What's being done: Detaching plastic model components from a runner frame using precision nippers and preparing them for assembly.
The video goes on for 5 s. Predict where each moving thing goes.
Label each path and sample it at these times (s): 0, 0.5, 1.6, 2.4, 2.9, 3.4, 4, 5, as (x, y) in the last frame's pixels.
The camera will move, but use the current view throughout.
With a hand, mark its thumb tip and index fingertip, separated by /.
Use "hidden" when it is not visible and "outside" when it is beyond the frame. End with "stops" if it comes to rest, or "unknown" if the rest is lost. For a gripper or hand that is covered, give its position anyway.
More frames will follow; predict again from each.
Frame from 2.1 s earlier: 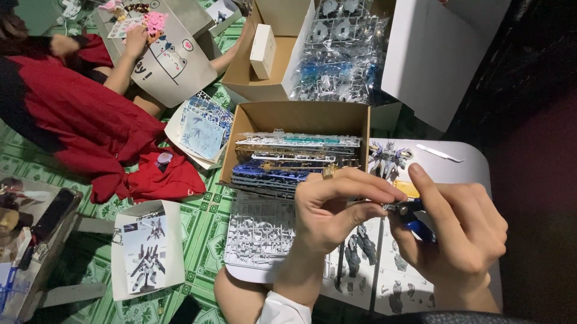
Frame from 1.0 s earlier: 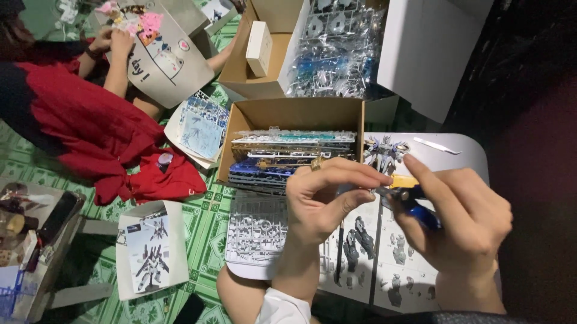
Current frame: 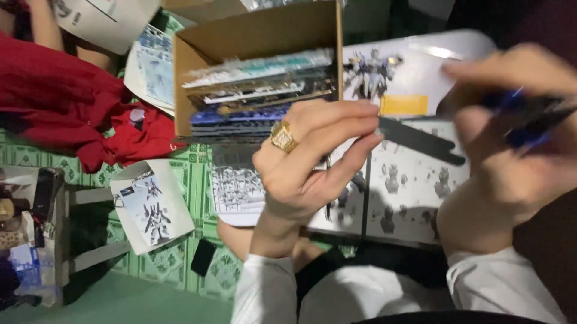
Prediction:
blue-handled nippers: (527, 115) (554, 103) (511, 75) (402, 132) (377, 147) (379, 139) (374, 140) (375, 143)
tiny gray model part: hidden hidden (382, 162) (339, 123) (321, 135) (329, 132) stops
left hand: (380, 139)/(371, 126) (372, 200)/(378, 198) (375, 172)/(376, 169) (336, 137)/(324, 118) (313, 137)/(312, 132) (322, 136)/(315, 128) (330, 139)/(319, 131) (319, 135)/(318, 129)
right hand: (460, 106)/(452, 69) (564, 108)/(548, 97) (465, 56)/(458, 27) (371, 147)/(366, 83) (350, 158)/(338, 99) (345, 149)/(338, 96) (346, 152)/(338, 96) (350, 156)/(343, 112)

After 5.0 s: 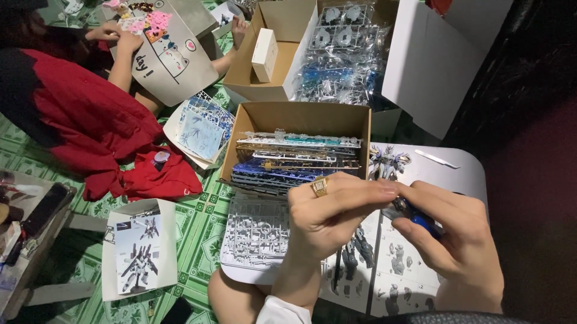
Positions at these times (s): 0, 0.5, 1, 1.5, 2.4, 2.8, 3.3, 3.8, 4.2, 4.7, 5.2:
blue-handled nippers: (415, 215) (452, 204) (543, 216) (482, 223) (495, 207) (455, 218) (422, 220) stops
tiny gray model part: (395, 198) (400, 195) (406, 229) hidden hidden hidden hidden hidden hidden hidden hidden
tiny gray model part: hidden hidden hidden hidden (395, 225) (416, 208) (398, 208) (395, 212) stops
left hand: (382, 199)/(388, 192) (397, 208)/(395, 190) (400, 236)/(400, 229) (383, 282)/(380, 276) (393, 230)/(392, 228) (412, 216)/(410, 206) (396, 217)/(387, 199) (394, 223)/(389, 204) (392, 227)/(387, 206) (388, 225)/(387, 207) (387, 218)/(387, 207)
right hand: (394, 222)/(390, 189) (432, 214)/(421, 174) (521, 234)/(499, 172) (432, 227)/(473, 234) (470, 214)/(462, 169) (429, 218)/(416, 194) (399, 226)/(391, 193) (405, 226)/(387, 190) (405, 229)/(386, 191) (407, 227)/(389, 186) (404, 229)/(386, 191)

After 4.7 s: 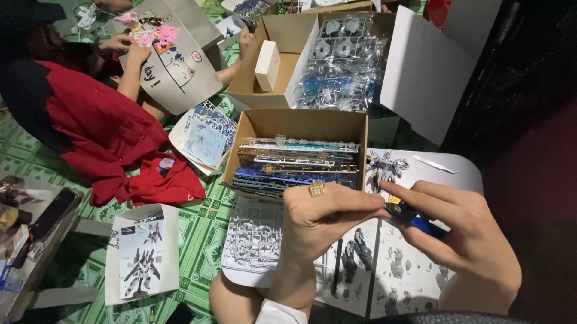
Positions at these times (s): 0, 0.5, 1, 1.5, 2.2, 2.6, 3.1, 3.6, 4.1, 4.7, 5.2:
blue-handled nippers: (413, 218) (413, 219) (412, 216) (414, 219) (441, 216) (505, 215) (485, 214) (489, 207) (474, 221) (469, 217) (477, 201)
tiny gray model part: (385, 206) (387, 206) (388, 199) (390, 202) (391, 201) (402, 247) hidden hidden hidden hidden hidden
tiny gray model part: hidden hidden hidden hidden hidden hidden hidden (399, 249) (416, 208) (421, 203) (426, 191)
left hand: (383, 219)/(381, 201) (382, 214)/(381, 201) (378, 204)/(383, 195) (381, 206)/(384, 197) (388, 208)/(385, 193) (398, 253)/(396, 247) (394, 269)/(392, 264) (397, 251)/(397, 250) (411, 213)/(410, 201) (416, 214)/(414, 203) (420, 203)/(420, 193)
right hand: (402, 224)/(384, 185) (399, 225)/(381, 189) (399, 223)/(383, 192) (396, 226)/(384, 193) (409, 219)/(408, 183) (481, 212)/(465, 170) (463, 205)/(458, 169) (455, 199)/(458, 167) (433, 219)/(430, 201) (426, 208)/(430, 198) (429, 195)/(430, 189)

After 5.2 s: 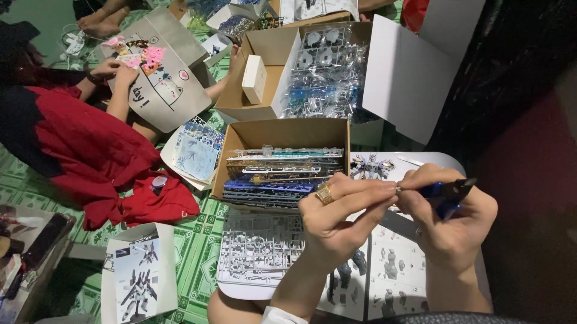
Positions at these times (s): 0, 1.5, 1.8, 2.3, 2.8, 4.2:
blue-handled nippers: (446, 195) (434, 202) (406, 206) (398, 206) (393, 208) (388, 212)
tiny gray model part: (398, 190) (391, 199) (379, 196) (375, 200) (372, 202) (368, 198)
left hand: (392, 202)/(390, 192) (387, 204)/(384, 194) (373, 202)/(370, 192) (368, 203)/(368, 195) (368, 206)/(367, 197) (367, 205)/(362, 193)
right hand: (401, 193)/(403, 187) (397, 203)/(398, 192) (380, 201)/(379, 178) (376, 204)/(377, 177) (372, 206)/(373, 178) (371, 213)/(363, 197)

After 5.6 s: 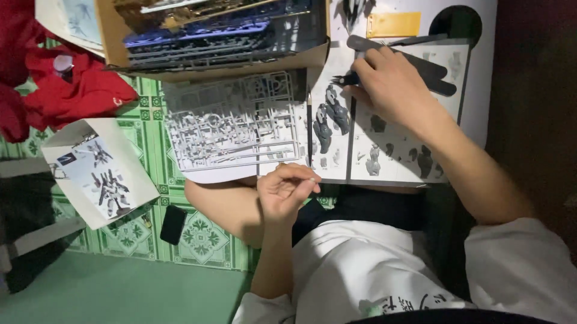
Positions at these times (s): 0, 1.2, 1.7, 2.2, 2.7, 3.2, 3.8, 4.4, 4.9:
blue-handled nippers: (350, 80) (361, 84) stops
dark gray sanding stick: (422, 66) (385, 40) (410, 77) (371, 198) (367, 197) (363, 194) stops
black curved tweezers: (417, 40) hidden (403, 39) (414, 40) stops
tiny gray model part: hidden (341, 200) (323, 206) (329, 205) (328, 206) (324, 203) (325, 198) stops
left hand: (313, 181)/(312, 178) (339, 201)/(340, 198) (321, 208)/(323, 203) (323, 207)/(322, 201) (324, 207)/(322, 202) (322, 206)/(319, 200) (320, 202)/(318, 194) stops
right hand: (351, 87)/(364, 74) (386, 46)/(383, 27) (401, 78)/(397, 56) (375, 201)/(360, 200) (369, 201)/(356, 200) (363, 199)/(352, 198) (364, 196)/(355, 195) stops

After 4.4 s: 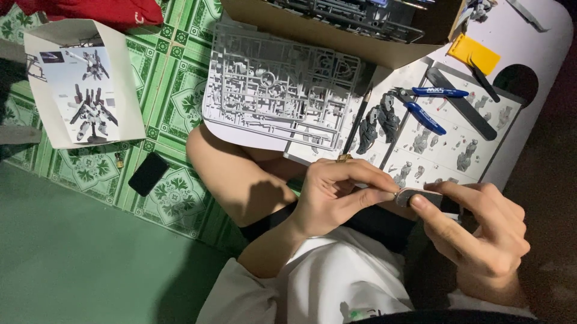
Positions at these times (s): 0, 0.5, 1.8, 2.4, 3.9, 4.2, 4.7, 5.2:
dark gray sanding stick: (426, 200) (423, 200) (436, 176) (439, 193) (462, 187) (490, 244) (514, 305) (523, 294)
tiny gray model part: (396, 193) (395, 195) (400, 234) (382, 169) hidden hidden hidden hidden
tiny gray model part: hidden hidden hidden hidden (441, 174) (448, 248) (458, 267) (461, 269)
left hand: (390, 198)/(393, 189) (388, 197)/(393, 188) (398, 245)/(400, 225) (385, 166)/(389, 166) (437, 180)/(441, 174) (440, 247)/(449, 246) (451, 288)/(455, 284) (465, 299)/(470, 286)
right hand: (429, 206)/(416, 200) (425, 204)/(414, 200) (432, 179)/(432, 163) (433, 195)/(438, 178) (457, 204)/(462, 167) (470, 236)/(480, 205) (463, 269)/(471, 255) (460, 266)/(461, 252)

